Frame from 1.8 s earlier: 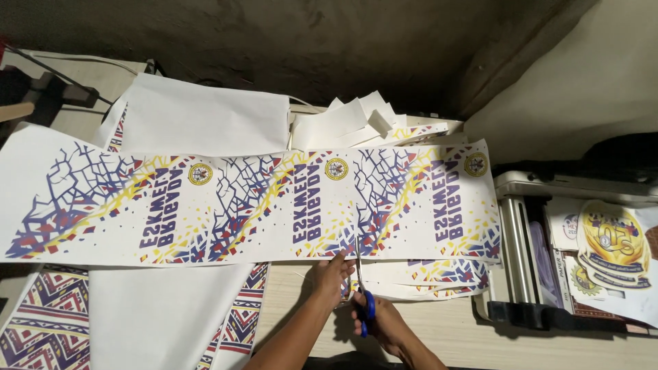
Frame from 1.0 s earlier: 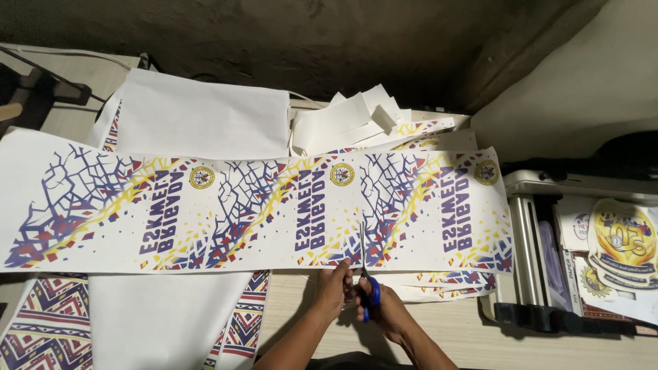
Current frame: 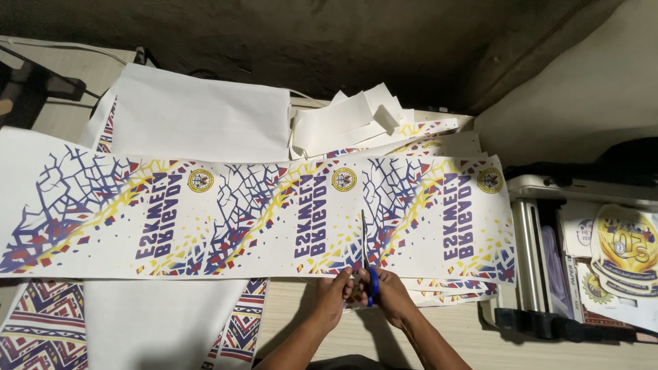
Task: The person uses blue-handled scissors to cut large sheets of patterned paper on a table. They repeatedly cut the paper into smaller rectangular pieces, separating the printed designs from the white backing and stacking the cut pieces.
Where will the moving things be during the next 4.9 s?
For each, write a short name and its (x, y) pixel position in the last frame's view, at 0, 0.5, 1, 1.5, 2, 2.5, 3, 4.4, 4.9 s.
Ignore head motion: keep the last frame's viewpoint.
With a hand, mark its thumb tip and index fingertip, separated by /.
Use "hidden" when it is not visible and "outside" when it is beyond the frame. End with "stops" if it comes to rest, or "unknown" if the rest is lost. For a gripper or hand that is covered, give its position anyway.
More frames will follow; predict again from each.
blue-handled scissors: (367, 265) (367, 253) (368, 233) (371, 219) (369, 214) (384, 205) (492, 183) (328, 329) (322, 301)
Brigada Eskwela printed paper sheet: (252, 218) (253, 222) (251, 222) (252, 224) (184, 223) (198, 226) (316, 214) (307, 229) (303, 228)
left hand: (350, 270)/(350, 272) (350, 274)/(350, 273) (351, 274)/(350, 278) (354, 280)/(354, 282) (353, 281)/(352, 282) (318, 273)/(326, 266) (298, 260)/(303, 256) (310, 273)/(311, 270) (308, 275)/(309, 278)
right hand: (362, 269)/(361, 278) (360, 257)/(357, 266) (361, 235)/(358, 249) (364, 221)/(358, 232) (360, 219)/(357, 227) (374, 222)/(379, 220) (481, 209)/(497, 200) (319, 331)/(322, 342) (316, 304)/(318, 316)

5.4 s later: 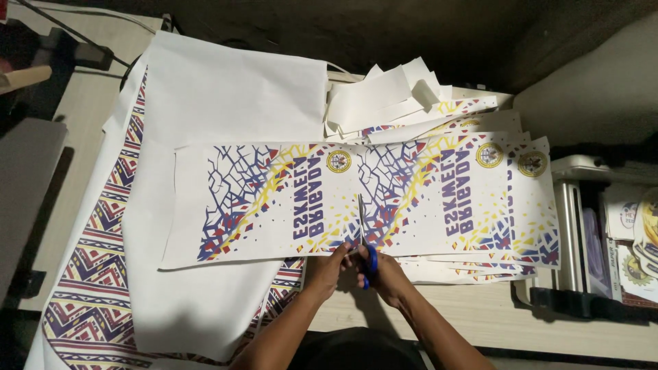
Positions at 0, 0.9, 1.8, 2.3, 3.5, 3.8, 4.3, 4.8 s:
blue-handled scissors: (365, 247) (361, 233) (361, 204) (362, 196) (543, 187) (415, 303) (375, 320) (374, 320)
Brigada Eskwela printed paper sheet: (341, 201) (339, 206) (341, 211) (266, 214) (423, 202) (421, 205) (418, 214) (419, 218)
left hand: (347, 245)/(344, 245) (343, 249)/(342, 248) (344, 260)/(342, 256) (343, 262)/(342, 260) (358, 248)/(361, 245) (351, 250)/(351, 251) (355, 265)/(353, 259) (354, 267)/(351, 260)
right hand: (362, 248)/(357, 261) (354, 234)/(351, 244) (355, 207)/(350, 219) (352, 200)/(347, 209) (515, 213)/(526, 215) (417, 310)/(408, 321) (371, 322)/(368, 333) (367, 323)/(368, 335)

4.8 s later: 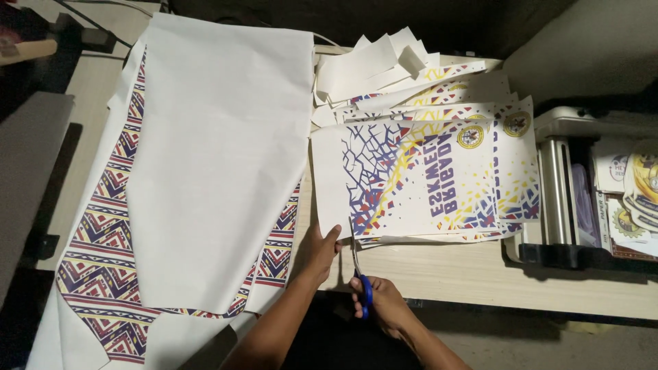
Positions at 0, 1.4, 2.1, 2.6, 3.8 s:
blue-handled scissors: (359, 275) (349, 242) (340, 222) (336, 209) (327, 181)
Brigada Eskwela printed paper sheet: (403, 179) (390, 186) (388, 184) (387, 183) (400, 170)
left hand: (340, 228)/(339, 223) (335, 239)/(331, 232) (331, 241)/(329, 238) (329, 242)/(327, 236) (323, 248)/(321, 240)
right hand: (352, 278)/(353, 291) (343, 245)/(344, 257) (333, 220)/(336, 232) (327, 211)/(328, 221) (316, 187)/(319, 192)

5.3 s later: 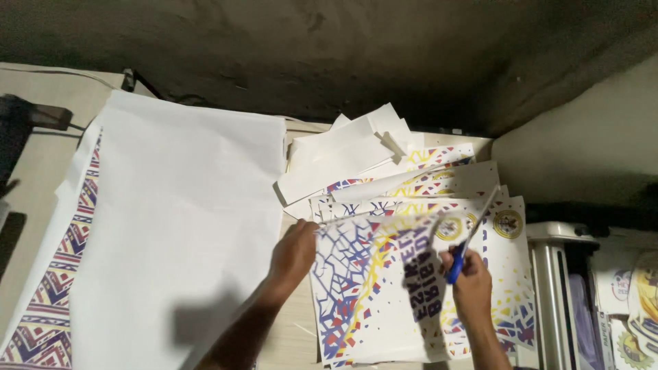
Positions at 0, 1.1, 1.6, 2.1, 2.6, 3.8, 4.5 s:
blue-handled scissors: (466, 245) outside outside (125, 332) (71, 279) (492, 150) (539, 300)
Brigada Eskwela printed paper sheet: (396, 288) (541, 261) stops
large zigzag-patterned paper sheet: (175, 242) (209, 221) (206, 214) (212, 225) (201, 242) (235, 135) (319, 218)
left hand: (314, 239)/(314, 226) outside outside outside outside unknown
right hand: (443, 255)/(448, 252) outside/(193, 369) outside (146, 325)/(135, 314) (89, 299)/(93, 284) (491, 95)/(461, 86) (504, 273)/(515, 277)

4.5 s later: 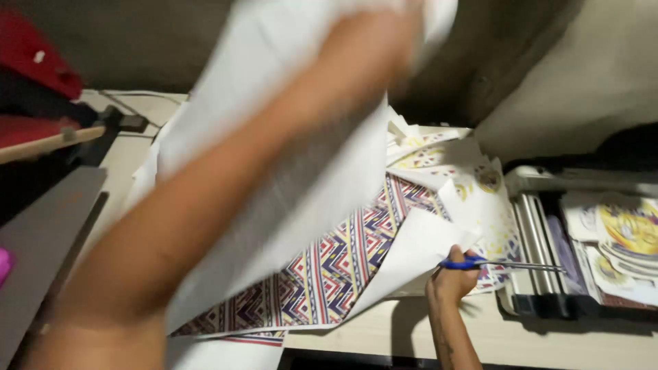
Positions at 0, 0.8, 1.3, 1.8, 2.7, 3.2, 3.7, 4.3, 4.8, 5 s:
blue-handled scissors: (485, 263) (458, 255) (488, 249) (430, 250) (423, 248) stops
large zigzag-patterned paper sheet: (303, 226) (254, 248) (256, 255) (283, 246) (308, 217) (305, 224) stops
left hand: (399, 91)/(412, 73) (285, 272)/(293, 254) (381, 295)/(371, 268) (423, 327)/(423, 320) (395, 170)/(391, 172) (392, 173)/(387, 180) (393, 180)/(390, 183) (391, 182)/(382, 185) (389, 178)/(374, 189) (385, 178)/(372, 185)
right hand: (458, 247)/(468, 251) (445, 249)/(442, 257) (463, 259)/(478, 253) (450, 270)/(444, 249) (437, 192)/(435, 187) (436, 187)/(443, 181) (400, 209)/(404, 167) (419, 208)/(410, 204) (438, 197)/(445, 182) (439, 194)/(447, 183)

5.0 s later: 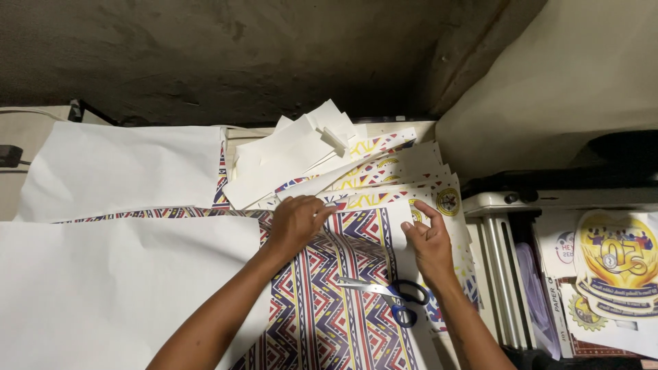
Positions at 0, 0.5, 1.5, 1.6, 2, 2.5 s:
large zigzag-patterned paper sheet: (221, 290) (218, 292) (218, 291) (220, 293) (223, 296) (203, 311)
left hand: (333, 211)/(318, 219) (323, 206)/(303, 221) (324, 203)/(311, 215) (325, 201)/(311, 214) (319, 195)/(309, 204) (314, 312)/(315, 308)
right hand: (404, 225)/(415, 204) (400, 225)/(400, 212) (355, 256)/(360, 241) (366, 259)/(368, 241) (410, 249)/(423, 229) (401, 326)/(404, 306)

